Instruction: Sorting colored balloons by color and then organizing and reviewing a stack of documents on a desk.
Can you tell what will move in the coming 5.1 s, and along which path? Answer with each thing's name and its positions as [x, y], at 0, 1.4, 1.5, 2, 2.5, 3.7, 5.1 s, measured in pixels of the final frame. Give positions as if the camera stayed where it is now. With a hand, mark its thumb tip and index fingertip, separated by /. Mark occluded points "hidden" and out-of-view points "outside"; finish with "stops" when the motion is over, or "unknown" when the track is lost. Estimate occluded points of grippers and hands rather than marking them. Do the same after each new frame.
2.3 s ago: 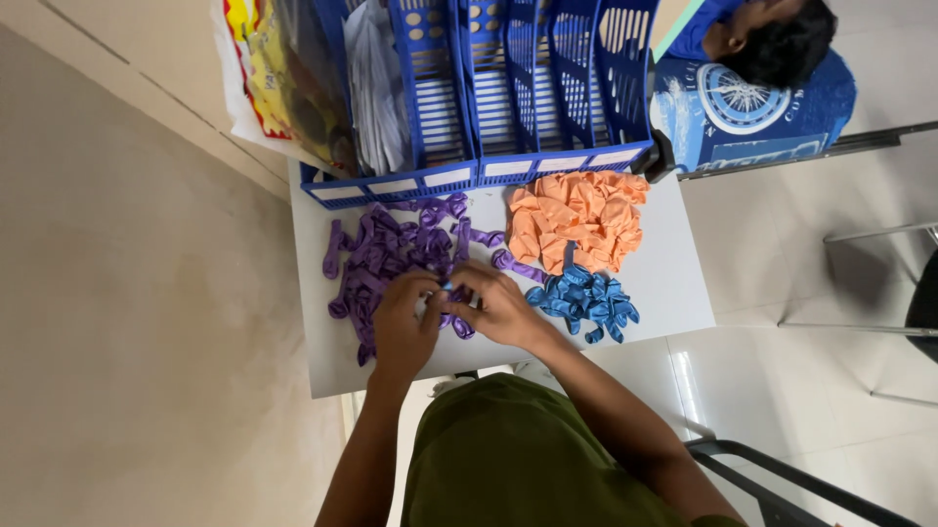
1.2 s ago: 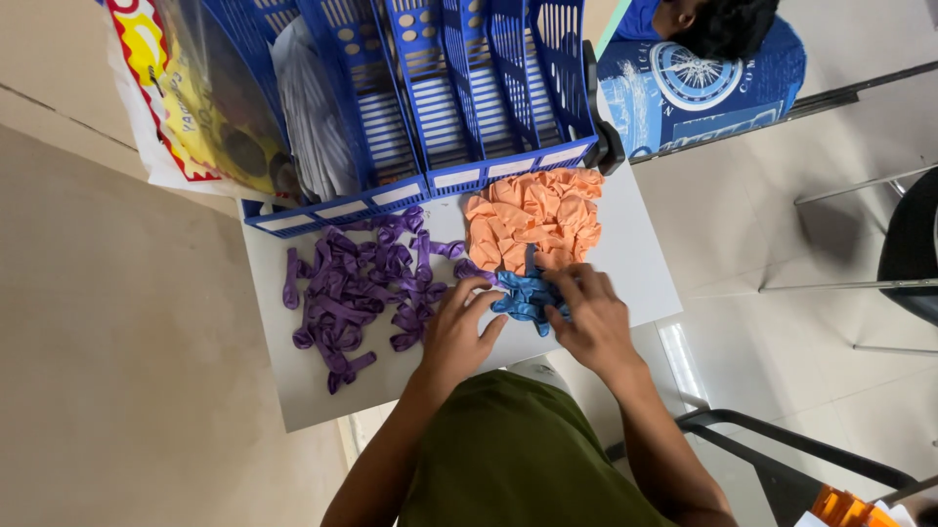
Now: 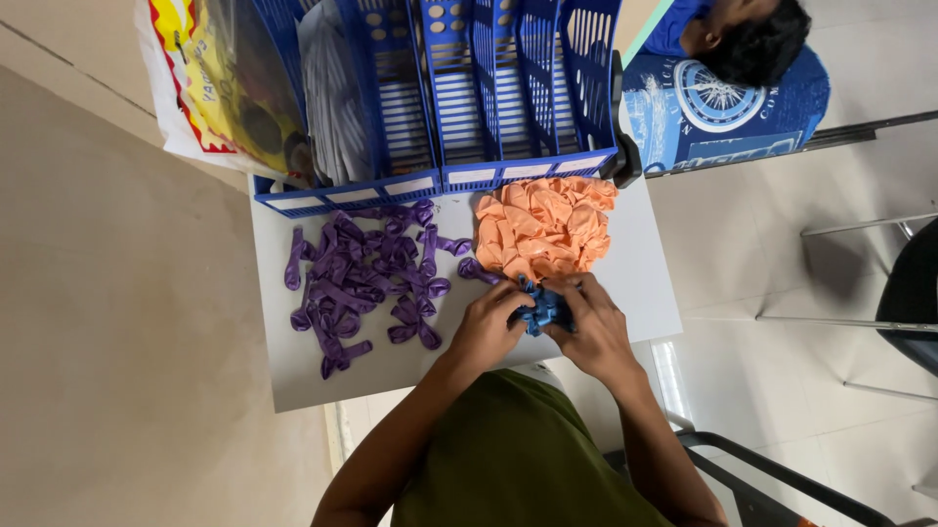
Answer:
pile of purple balloons: [359, 278] [359, 278] [359, 278] [399, 246] [411, 232] [412, 235] [282, 309]
pile of blue balloons: [542, 306] [543, 302] [545, 302] [595, 312] [595, 312] [595, 312] [515, 320]
left hand: [523, 322]/[530, 303] [516, 319]/[528, 283] [520, 322]/[531, 284] [389, 329]/[356, 242] [399, 262]/[399, 225] [433, 248]/[397, 188] [433, 326]/[424, 303]
right hand: [545, 332]/[546, 285] [552, 321]/[566, 270] [549, 331]/[568, 273] [494, 291]/[488, 239] [446, 239]/[440, 207] [428, 285]/[463, 196] [561, 323]/[579, 288]

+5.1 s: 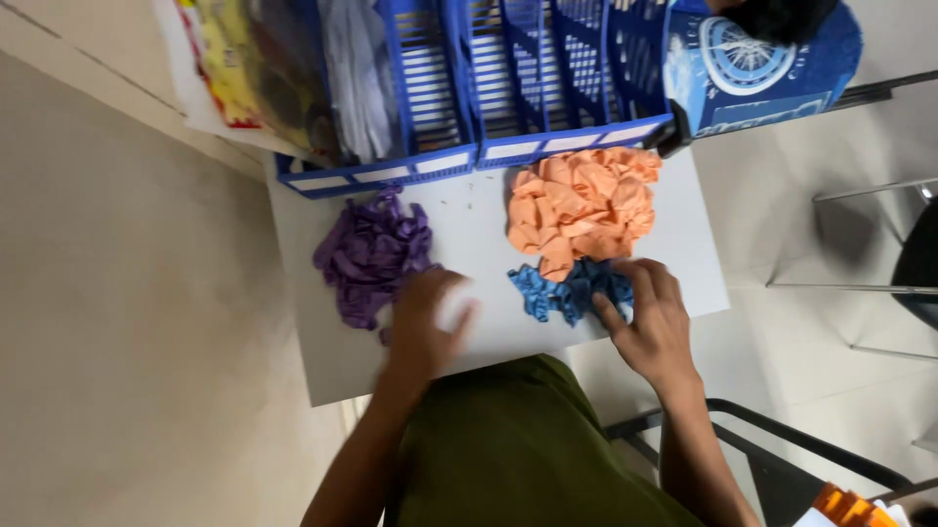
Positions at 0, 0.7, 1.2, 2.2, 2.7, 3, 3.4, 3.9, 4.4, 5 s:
pile of blue balloons: [572, 290] [541, 295] [462, 224] [462, 245] [461, 243] [459, 235] [458, 240] [460, 248] [470, 237] [484, 247]
left hand: [471, 305]/[462, 280] [520, 317]/[524, 289] [451, 241]/[455, 208] [475, 255]/[469, 228] [465, 261]/[458, 215] [453, 259]/[457, 215] [457, 264]/[461, 213] [466, 293]/[471, 231] [441, 258]/[460, 217] [465, 253]/[472, 196]
right hand: [597, 298]/[615, 263] [537, 315]/[536, 299] [470, 245]/[471, 218] [566, 270]/[578, 250] [529, 262]/[514, 236] [468, 258]/[467, 220] [474, 240]/[471, 203] [468, 222]/[468, 186] [490, 231]/[482, 191] [497, 275]/[497, 242]

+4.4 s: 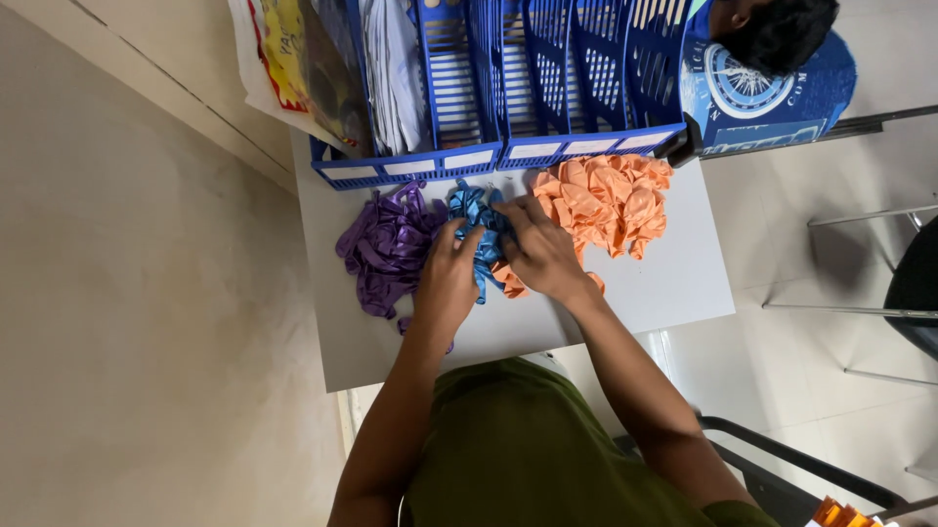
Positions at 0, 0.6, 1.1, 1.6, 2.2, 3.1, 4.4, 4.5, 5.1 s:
pile of blue balloons: [479, 222] [495, 236] [495, 243] [468, 252] [425, 287] stops
pile of orange balloons: [604, 205] [604, 205] [604, 205] [560, 224] [550, 225] [531, 240] [524, 255] [521, 251] [512, 241]
left hand: [464, 268]/[480, 228] [487, 264]/[491, 209] [493, 275]/[505, 247] [497, 302]/[501, 289] [502, 303]/[500, 289] [536, 337]/[524, 252] [531, 354]/[510, 247] [522, 348]/[508, 251] [518, 294]/[503, 219]
right hand: [509, 239]/[499, 202] [519, 283]/[516, 251] [528, 309]/[522, 288] [575, 225]/[579, 199] [519, 292]/[520, 286] [554, 249]/[575, 200] [546, 277]/[572, 207] [543, 274]/[572, 199] [528, 256]/[547, 199]

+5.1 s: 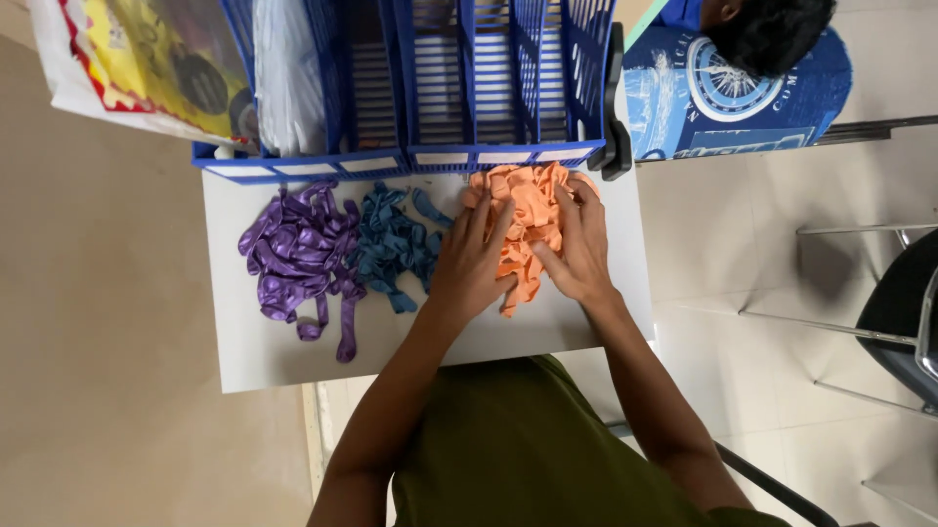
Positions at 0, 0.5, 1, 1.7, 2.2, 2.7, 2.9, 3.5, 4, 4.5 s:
pile of purple balloons: [299, 253] [299, 253] [348, 251] [378, 224] [399, 240] [406, 265] [419, 263] [421, 275] [393, 243] [393, 243]
pile of blue balloons: [396, 243] [392, 230] [449, 249] [484, 208] [492, 243] [537, 262] stops
pile of orange balloons: [528, 220] [508, 242] [520, 317] stops
left hand: [512, 280]/[510, 200] [433, 261]/[438, 240] [422, 275]/[403, 218] [452, 316]/[446, 304] [439, 256]/[436, 241] [428, 337]/[415, 223] [437, 321]/[418, 232] [435, 293]/[412, 234] [378, 255]/[361, 219] [394, 270]/[372, 215]
right hand: [531, 242]/[559, 187] [456, 260]/[463, 230] [461, 253]/[470, 194] [501, 235]/[489, 190] [510, 248]/[503, 233] [463, 306]/[439, 208] [447, 277]/[434, 218] [480, 278]/[468, 259] [459, 267]/[464, 244] [467, 285]/[472, 262]

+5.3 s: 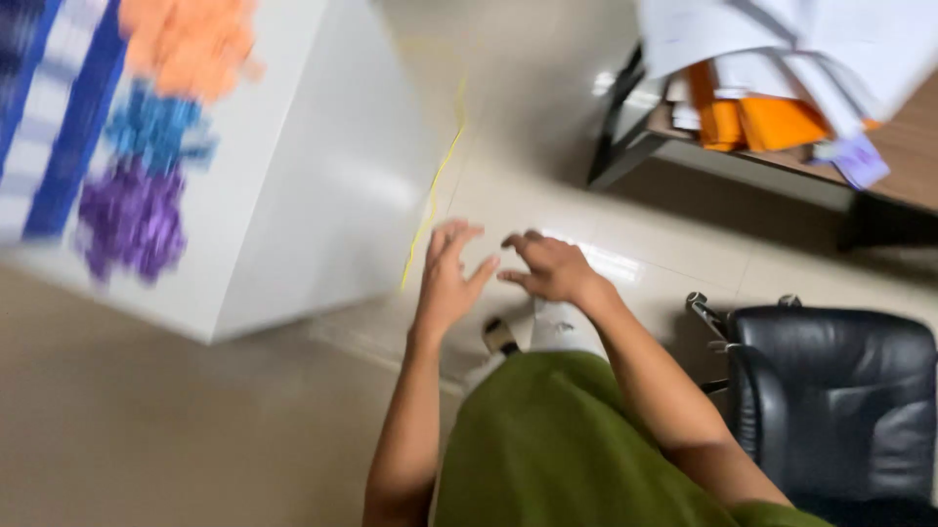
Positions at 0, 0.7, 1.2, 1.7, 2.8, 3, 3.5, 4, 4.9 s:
tan cloth: hidden [872, 98] [872, 98] [872, 98] [872, 98] [872, 98] [868, 99] outside outside
small purple tin: [859, 160] [859, 160] [859, 160] [854, 207] [825, 210] stops
left hand: [497, 261]/[481, 231] [767, 251]/[769, 224] [830, 205]/[825, 185] [860, 270]/[838, 258] outside [921, 151]/[928, 129] [887, 118]/[886, 103] outside outside
right hand: [499, 267]/[507, 237] [762, 284]/[767, 275] [802, 251]/[798, 254] [812, 248]/[845, 208] outside outside outside outside outside

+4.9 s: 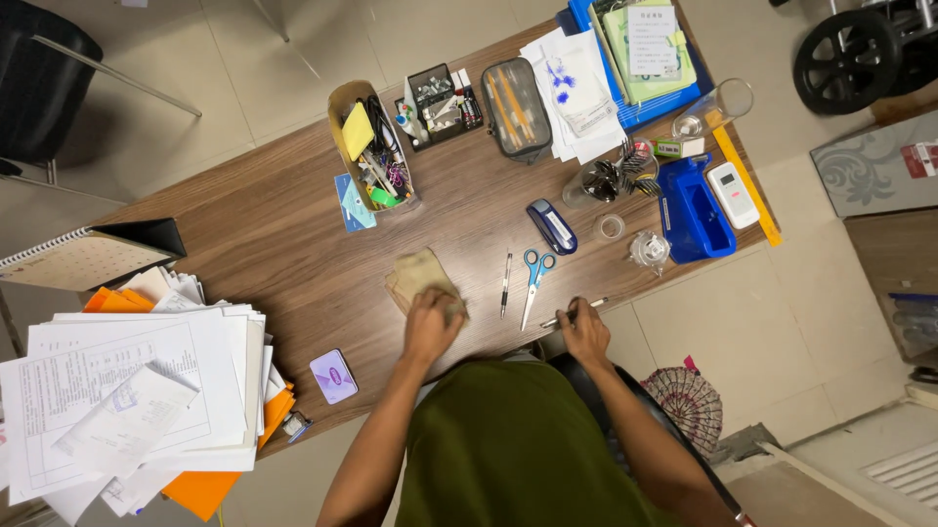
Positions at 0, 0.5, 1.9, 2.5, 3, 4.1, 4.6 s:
tan cloth: [422, 283] [422, 303] stops
gray mesh pencil case: [516, 107] [516, 107] [526, 121] [496, 214] [481, 232] [455, 236] [453, 231]
left hand: [457, 311]/[454, 299] [503, 305]/[511, 297] [504, 164]/[496, 156] [456, 243]/[460, 221] [449, 261]/[453, 255] [450, 290]/[451, 282] [452, 289]/[453, 277]
right hand: [559, 310]/[572, 305] [567, 316]/[572, 309] [506, 166]/[529, 140] [475, 261]/[474, 247] [475, 281]/[482, 267] [458, 299]/[465, 281] [460, 291]/[469, 280]

